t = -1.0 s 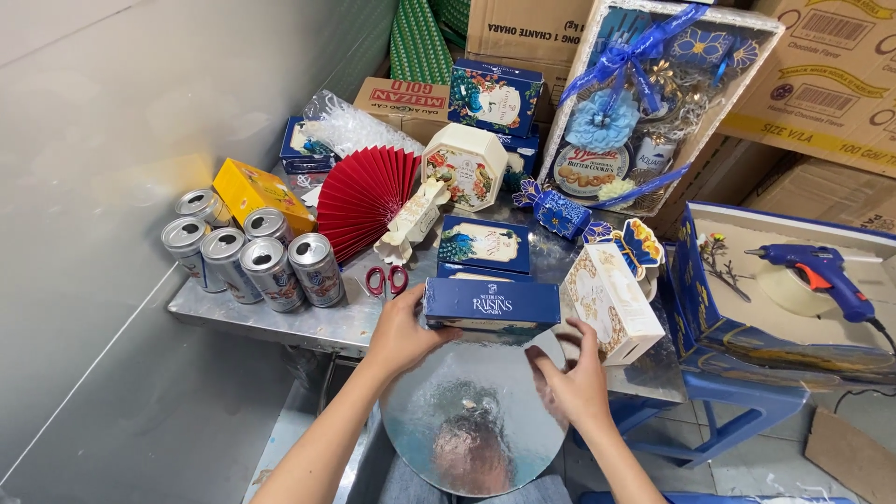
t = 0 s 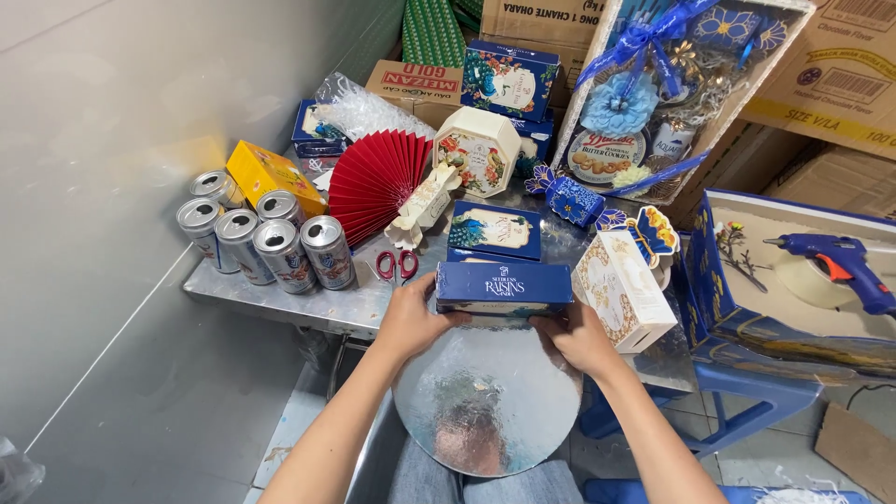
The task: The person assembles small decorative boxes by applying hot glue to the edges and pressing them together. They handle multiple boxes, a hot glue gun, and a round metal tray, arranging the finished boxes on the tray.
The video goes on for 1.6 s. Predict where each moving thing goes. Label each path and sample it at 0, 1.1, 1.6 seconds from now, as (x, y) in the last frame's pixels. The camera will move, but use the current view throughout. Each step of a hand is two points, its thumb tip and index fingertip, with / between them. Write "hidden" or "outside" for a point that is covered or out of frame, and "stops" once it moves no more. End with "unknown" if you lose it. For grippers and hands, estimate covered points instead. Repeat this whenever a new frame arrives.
round silver tray: (487, 391) (494, 273) (498, 266)
blue raisins box: (503, 290) (516, 192) (513, 189)
left hand: (472, 320)/(454, 281) (425, 228)/(417, 225) (428, 229)/(422, 228)
right hand: (535, 313)/(540, 303) (572, 272)/(566, 296) (576, 260)/(576, 259)

